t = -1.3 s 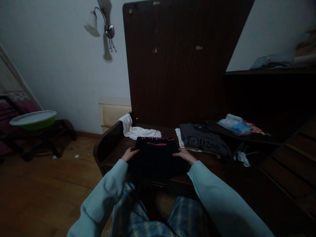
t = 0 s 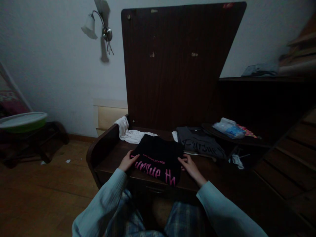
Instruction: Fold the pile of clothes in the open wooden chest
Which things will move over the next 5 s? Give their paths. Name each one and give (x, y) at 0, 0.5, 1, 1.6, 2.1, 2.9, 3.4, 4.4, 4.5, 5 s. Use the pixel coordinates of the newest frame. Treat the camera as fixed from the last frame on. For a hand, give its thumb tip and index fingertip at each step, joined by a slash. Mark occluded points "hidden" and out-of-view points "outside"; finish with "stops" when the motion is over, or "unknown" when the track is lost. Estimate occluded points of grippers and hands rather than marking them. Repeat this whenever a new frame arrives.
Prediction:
black T-shirt with pink lettering: (158, 159) (153, 153) (150, 152) stops
left hand: (138, 154)/(135, 151) (134, 159)/(133, 152) (130, 158)/(127, 158) (134, 171)/(133, 161) (134, 169)/(134, 164) (134, 167)/(134, 162) (132, 164)/(133, 163) (131, 170)/(132, 166) (131, 169)/(133, 166) (131, 164)/(130, 162)
right hand: (179, 158)/(181, 155) (172, 146)/(169, 138) (174, 153)/(172, 156) (170, 159)/(171, 159) (170, 159)/(170, 157) (171, 158)/(173, 157) (172, 159)/(170, 159) (175, 165)/(174, 161) (176, 165)/(173, 160) (175, 161)/(176, 160)

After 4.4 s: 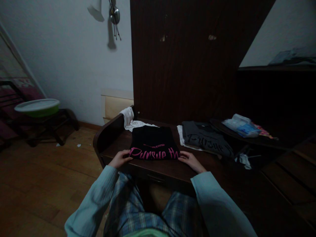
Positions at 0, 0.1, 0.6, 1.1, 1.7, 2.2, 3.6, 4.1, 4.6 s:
left hand: (133, 159)/(134, 155) (133, 158)/(135, 156) (134, 153)/(133, 151) (132, 153)/(128, 153) (133, 145)/(132, 150) unknown
right hand: (177, 159)/(176, 154) (177, 159)/(176, 154) (177, 154)/(179, 153) (179, 151)/(182, 152) (177, 146)/(176, 151) (174, 149)/(177, 152) unknown

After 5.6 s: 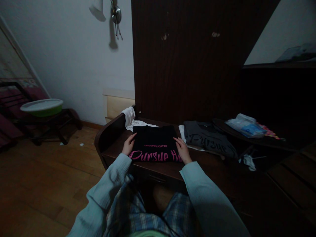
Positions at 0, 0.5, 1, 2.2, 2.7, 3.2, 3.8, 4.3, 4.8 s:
left hand: (135, 140)/(136, 133) (132, 140)/(129, 136) (133, 157)/(135, 143) (135, 164)/(135, 160) (137, 157)/(137, 158) (137, 158)/(133, 159) (131, 161)/(129, 157) (131, 156)/(129, 160) (134, 151)/(131, 148)
right hand: (176, 143)/(172, 140) (179, 144)/(179, 145) (180, 160)/(176, 147) (181, 159)/(179, 157) (177, 157)/(176, 157) (178, 156)/(180, 157) (181, 162)/(184, 160) (186, 157)/(186, 161) (180, 151)/(183, 153)

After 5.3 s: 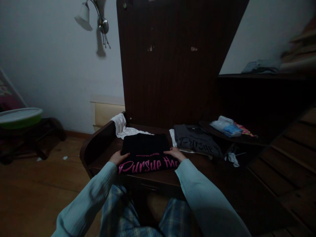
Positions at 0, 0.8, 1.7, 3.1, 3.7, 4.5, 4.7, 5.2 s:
black T-shirt with pink lettering: (147, 153) (172, 129) (193, 134) (190, 138) (197, 138) stops
white garment: (126, 130) (126, 130) (126, 130) (126, 130) (126, 130) (139, 135) (139, 143) (146, 144)
left hand: (130, 154)/(126, 155) (150, 128)/(147, 124) (178, 130)/(175, 125) (179, 142)/(176, 136) (156, 136)/(155, 129) (148, 144)/(148, 143) (154, 143)/(155, 143) (143, 140)/(138, 142)
right hand: (164, 153)/(167, 153) (190, 126)/(192, 124) (209, 132)/(210, 125) (194, 131)/(202, 129) (185, 133)/(181, 131) (157, 143)/(157, 139) (160, 141)/(160, 139) (160, 141)/(161, 140)

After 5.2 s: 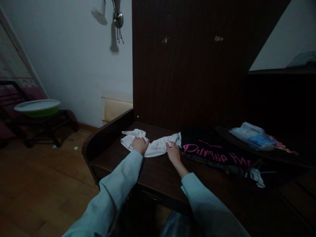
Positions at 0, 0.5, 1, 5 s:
white garment: (152, 147) (159, 160) (159, 165) (159, 179)
left hand: (149, 141)/(143, 142) (166, 161)/(159, 163) (150, 136)/(150, 135) (152, 144)/(155, 143)
right hand: (167, 144)/(168, 142) (162, 150)/(161, 143) (171, 149)/(171, 148) unknown

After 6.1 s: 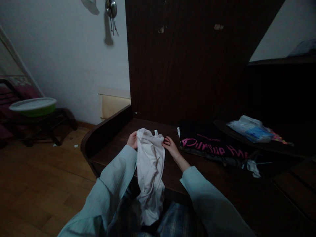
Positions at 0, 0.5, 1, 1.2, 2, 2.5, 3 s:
left hand: (140, 132)/(144, 131) (138, 132)/(140, 132) (138, 131)/(139, 129) (134, 129)/(138, 125) (137, 135)/(136, 126) (140, 135)/(136, 135) (146, 145)/(141, 144)
right hand: (162, 144)/(164, 137) (166, 141)/(168, 144) (172, 136)/(169, 141) (171, 136)/(169, 137) (168, 140)/(170, 139) (160, 146)/(166, 152) (163, 143)/(162, 149)

